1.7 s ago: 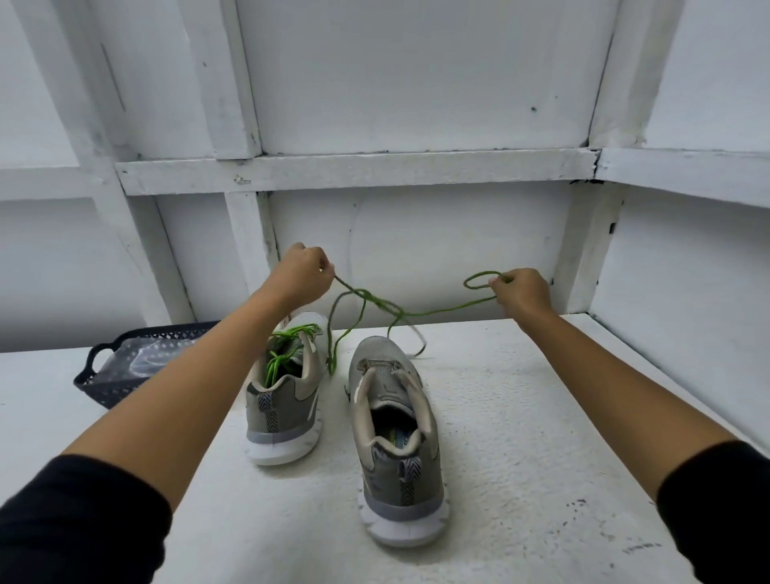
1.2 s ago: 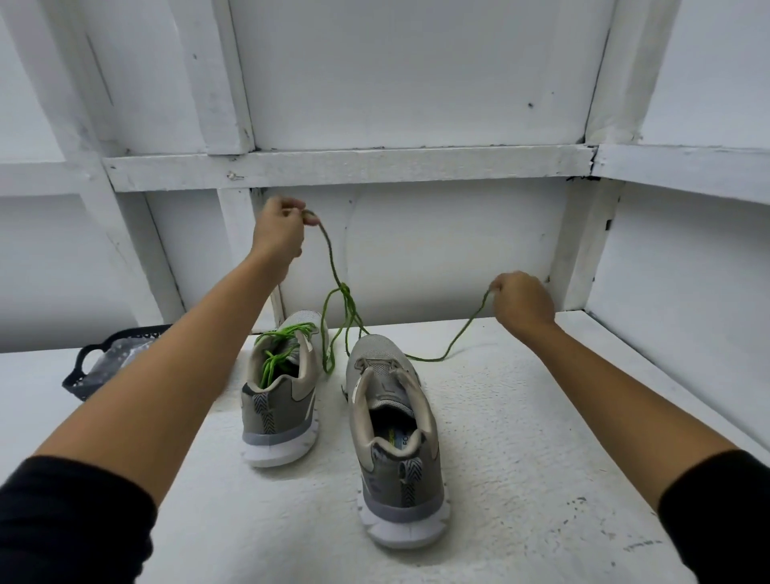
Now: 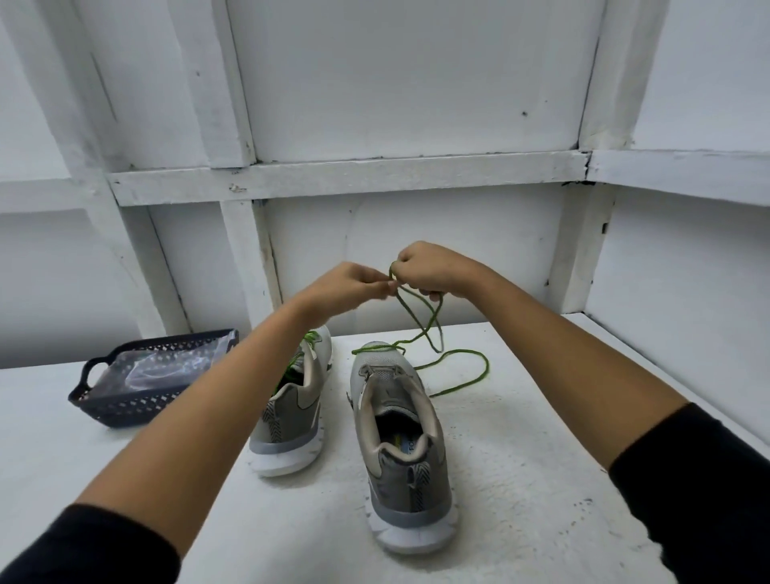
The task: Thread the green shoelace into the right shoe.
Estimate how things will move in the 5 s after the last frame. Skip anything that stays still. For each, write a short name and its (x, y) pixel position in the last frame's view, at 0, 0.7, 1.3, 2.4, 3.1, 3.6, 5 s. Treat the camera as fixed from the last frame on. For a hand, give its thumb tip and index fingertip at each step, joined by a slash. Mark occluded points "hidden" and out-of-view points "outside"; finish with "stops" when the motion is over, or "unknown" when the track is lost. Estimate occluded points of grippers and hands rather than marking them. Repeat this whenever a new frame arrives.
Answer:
green shoelace: (423, 325) (387, 303) (364, 270) (392, 314) (395, 340) (370, 335) (378, 314)
left hand: (394, 285)/(399, 289) (391, 282)/(398, 290) (346, 191)/(358, 201) (372, 256)/(382, 263) (385, 297)/(397, 317) (372, 291)/(380, 295) (375, 324)/(381, 329)
right hand: (397, 268)/(401, 283) (395, 204)/(392, 210) (401, 326)/(393, 330) (402, 258)/(393, 257) (395, 261)/(387, 279) (371, 316)/(368, 331) (389, 318)/(377, 328)

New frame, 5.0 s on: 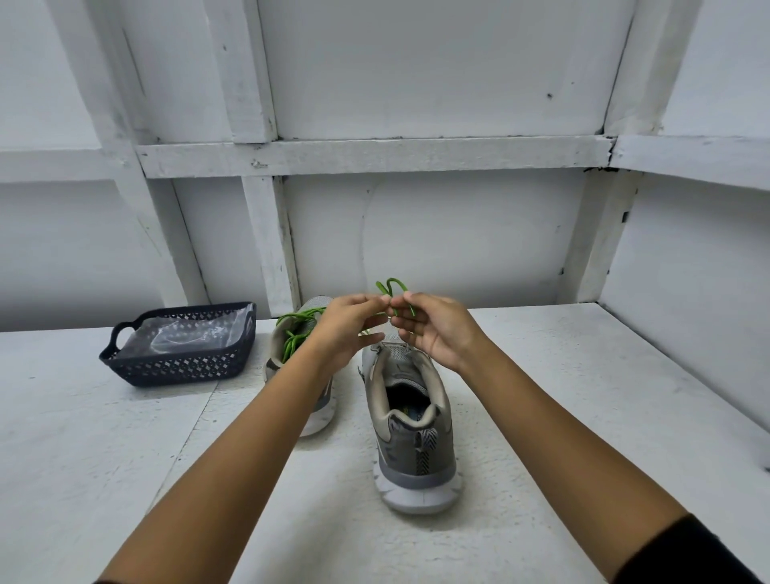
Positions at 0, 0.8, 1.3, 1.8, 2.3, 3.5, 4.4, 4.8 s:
green shoelace: (392, 290) (404, 324) (409, 327) (408, 324) (410, 326) (390, 328) stops
gray sneaker with white sole: (409, 415) (409, 415) (426, 438) stops
left hand: (388, 300)/(394, 305) (370, 338)/(369, 335) (375, 350)/(372, 347) (376, 345)/(377, 344) (383, 353)/(386, 356) (375, 359)/(373, 371) (372, 359)/(382, 368) (377, 366)/(385, 379)
right hand: (403, 295)/(391, 303) (432, 334)/(434, 334) (438, 344)/(441, 345) (433, 344)/(437, 347) (430, 344)/(436, 351) (426, 358)/(418, 361) (396, 362)/(397, 361) (400, 355)/(404, 357)

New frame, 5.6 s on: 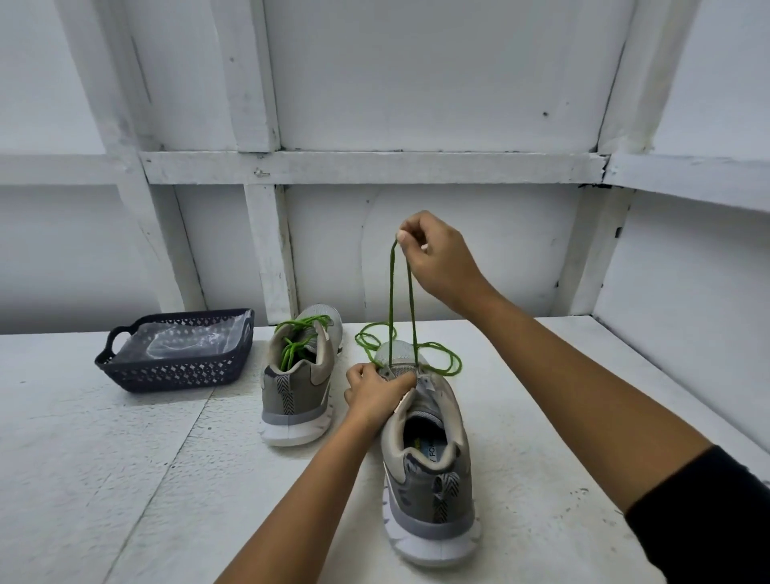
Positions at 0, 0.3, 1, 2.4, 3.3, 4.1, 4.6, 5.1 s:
green shoelace: (407, 337) (409, 328) (408, 335) (409, 334) (409, 320) (412, 306) (387, 356) (420, 352)
left hand: (414, 374)/(382, 371) (402, 360)/(390, 379) (411, 254)/(414, 249) (413, 263)/(424, 264) (449, 356)/(398, 329) (431, 316)/(428, 306) (418, 322)/(422, 317) (449, 366)/(425, 387)
right hand: (401, 233)/(401, 239) (404, 236)/(402, 243) (408, 241)/(404, 244) (423, 256)/(412, 232) (405, 232)/(397, 238) (401, 187)/(388, 172) (406, 353)/(400, 345) (396, 318)/(397, 322)

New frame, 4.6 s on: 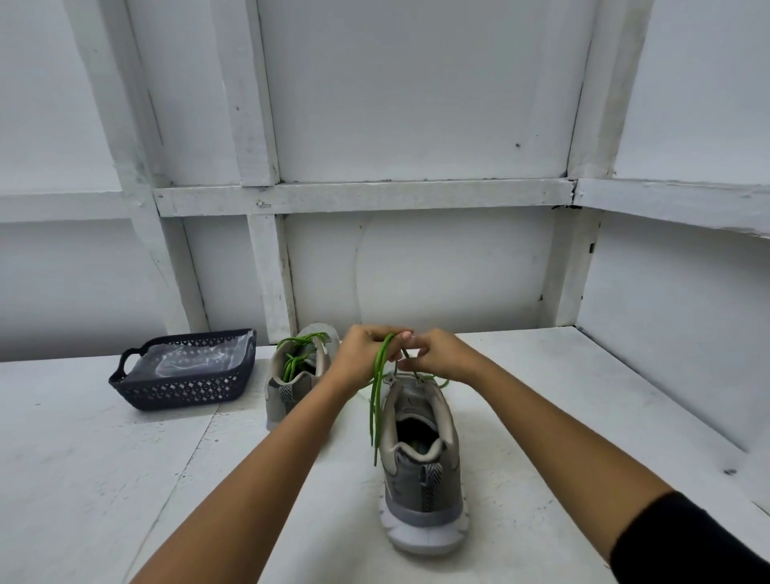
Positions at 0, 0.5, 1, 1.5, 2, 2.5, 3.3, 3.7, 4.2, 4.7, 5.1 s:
green shoelace: (380, 367) (410, 364) (406, 286) (383, 338) (334, 353) (352, 361) (336, 337) (335, 376) (338, 378) (336, 380) (343, 376)
left hand: (407, 335)/(411, 331) (437, 374)/(417, 395) (436, 374)/(412, 393) (396, 321)/(402, 330) (395, 323)/(405, 336) (426, 374)/(384, 363) (382, 330)/(399, 344) (368, 360)/(387, 371) (373, 369)/(390, 382) stops
right hand: (398, 364)/(392, 358) (387, 333)/(389, 337) (386, 212)/(379, 219) (344, 292)/(319, 267) (392, 352)/(392, 359) (397, 313)/(387, 318) (369, 303)/(353, 286) (431, 365)/(436, 377) (424, 366)/(424, 362) (412, 360)/(418, 356) (373, 346)/(371, 353)

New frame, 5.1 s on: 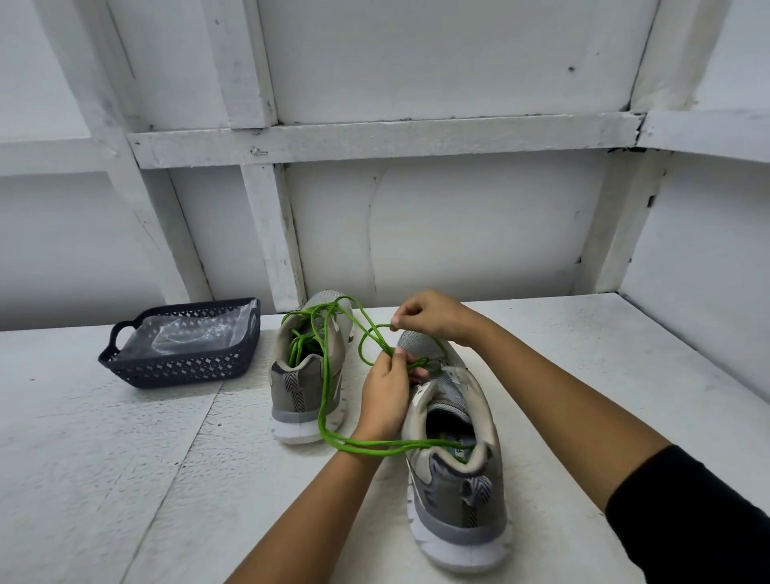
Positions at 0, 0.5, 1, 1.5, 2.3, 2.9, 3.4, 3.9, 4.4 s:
green shoelace: (359, 355) (346, 357) (384, 354) (397, 330) (387, 363) (388, 389) (381, 400) (354, 387) (367, 398)
left hand: (398, 345)/(415, 362) (417, 321)/(412, 294) (463, 372)/(447, 373) (470, 372)/(428, 367) (383, 484)/(373, 520) (304, 456)/(293, 463) (411, 311)/(409, 334) (354, 257)/(353, 273) (371, 236)/(385, 227)
right hand: (393, 321)/(390, 329) (416, 350)/(413, 368) (413, 330)/(412, 340) (404, 272)/(394, 288) (406, 296)/(403, 303) (419, 298)/(409, 297) (406, 305)/(403, 307) (389, 332)/(389, 329) (364, 332)/(350, 310)

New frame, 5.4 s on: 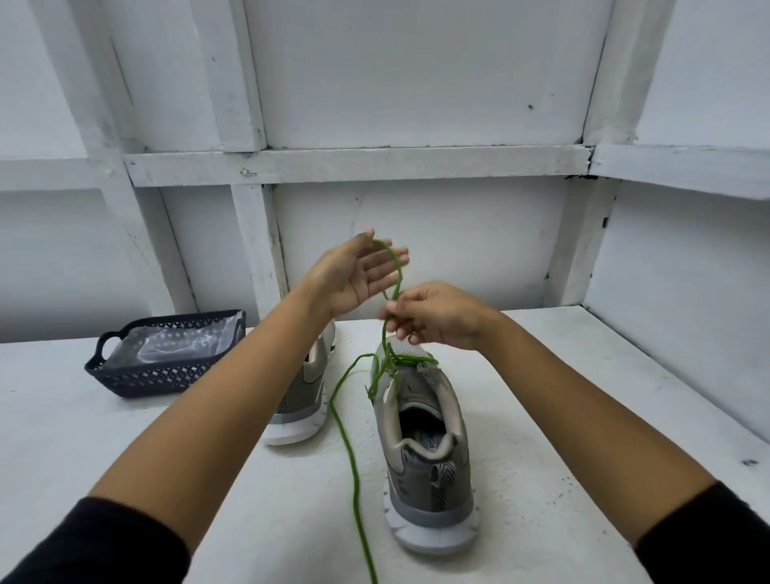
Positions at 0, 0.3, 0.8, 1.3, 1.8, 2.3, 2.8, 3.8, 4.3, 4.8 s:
green shoelace: (383, 359) (389, 358) (386, 362) (405, 367) (411, 364) (410, 364) (393, 363) (374, 388) (356, 366) (372, 413)
left hand: (375, 233)/(397, 247) (400, 307)/(413, 315) (420, 314)/(420, 317) (410, 367)/(415, 373) (415, 378)/(421, 375) (414, 376)/(414, 386) (361, 313)/(367, 320) (407, 359)/(397, 363) (315, 304)/(327, 303) (418, 369)/(401, 372)
right hand: (385, 308)/(381, 319) (429, 259)/(420, 269) (415, 302)/(417, 311) (435, 359)/(430, 353) (433, 360)/(429, 354) (428, 343)/(421, 372) (428, 381)/(422, 393) (430, 382)/(425, 397) (426, 380)/(426, 396) (430, 381)/(435, 399)

